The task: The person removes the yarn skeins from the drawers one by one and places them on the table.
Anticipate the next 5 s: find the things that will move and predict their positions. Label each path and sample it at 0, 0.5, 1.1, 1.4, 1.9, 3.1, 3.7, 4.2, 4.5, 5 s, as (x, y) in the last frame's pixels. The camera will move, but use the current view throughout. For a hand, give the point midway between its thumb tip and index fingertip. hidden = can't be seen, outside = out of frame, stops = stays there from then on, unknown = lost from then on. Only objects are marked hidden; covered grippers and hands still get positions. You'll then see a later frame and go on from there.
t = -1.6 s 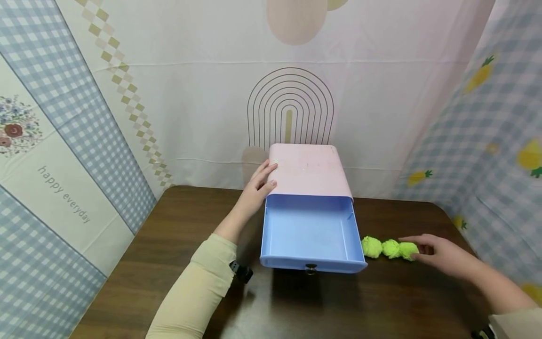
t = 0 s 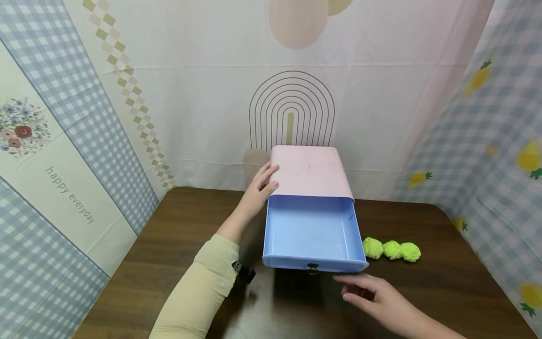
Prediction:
blue plastic drawer: (313, 237) (313, 237) (313, 237) (313, 237) (313, 237) (313, 235) (315, 227) (314, 220) (312, 215) (311, 207)
right hand: (341, 287) (325, 289) (321, 286) (318, 282) (316, 277) (315, 273) (319, 251) (317, 236) (316, 229) (315, 218)

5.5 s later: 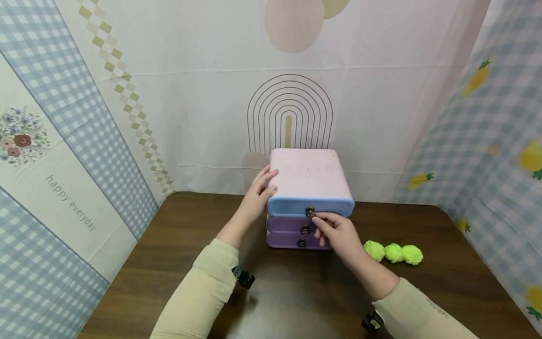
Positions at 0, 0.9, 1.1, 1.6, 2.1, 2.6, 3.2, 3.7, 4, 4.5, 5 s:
right hand: (314, 217) (318, 227) (318, 231) (315, 236) (311, 236) (309, 236) (307, 235) (308, 235) (308, 234) (310, 238) (311, 249)

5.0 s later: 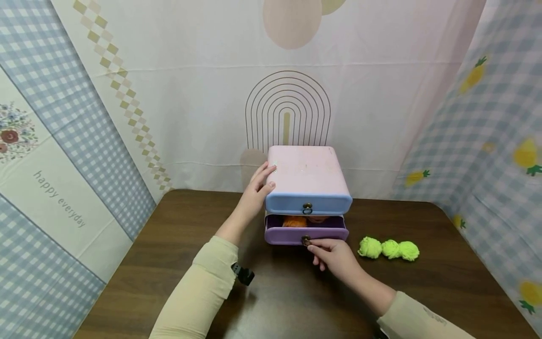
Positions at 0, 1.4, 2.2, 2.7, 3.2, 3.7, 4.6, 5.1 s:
purple plastic drawer: (306, 233) (309, 243) (309, 246) stops
right hand: (310, 246) (313, 271) (313, 278) (314, 281) (319, 281) (328, 275) (318, 248) (307, 249)

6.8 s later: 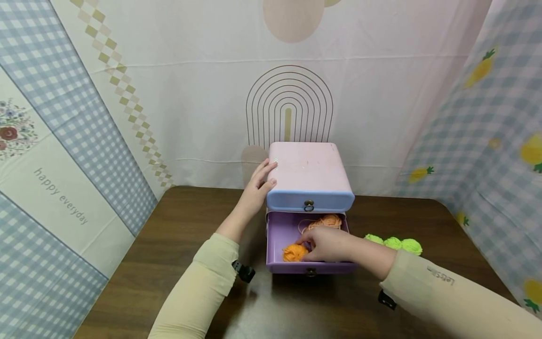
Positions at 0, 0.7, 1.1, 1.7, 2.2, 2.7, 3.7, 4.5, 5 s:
small orange yarn skein: (296, 252) (294, 253) (295, 249) (307, 236) (328, 232) (357, 231) (379, 264) stops
right hand: (301, 254) (299, 253) (299, 248) (312, 236) (332, 233) (361, 230) (384, 263) stops

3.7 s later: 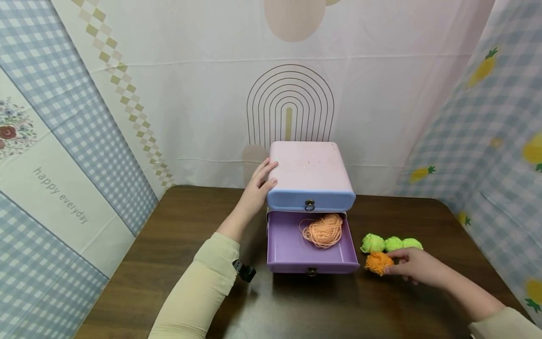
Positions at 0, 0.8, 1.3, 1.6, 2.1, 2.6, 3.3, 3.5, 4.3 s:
right hand: (385, 263) (380, 268) (382, 265) (386, 261) (388, 251) (383, 240) (358, 234) (351, 234) (334, 229)

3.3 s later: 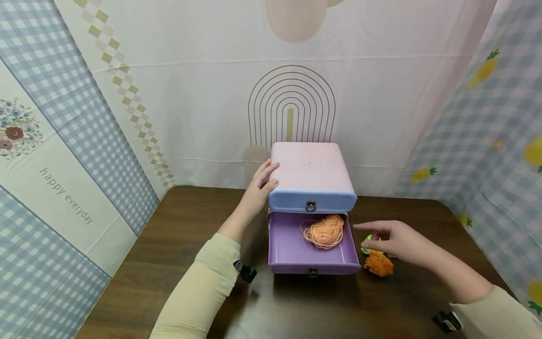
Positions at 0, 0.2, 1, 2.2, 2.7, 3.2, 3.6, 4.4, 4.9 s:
loose peach yarn skein: (325, 232) (325, 232) (325, 232) (326, 235) (326, 238) (327, 236) (326, 235) (333, 228) (355, 219)
right hand: (359, 235) (352, 235) (335, 230) (333, 232) (335, 232) (335, 228) (335, 227) (347, 220) (370, 213)

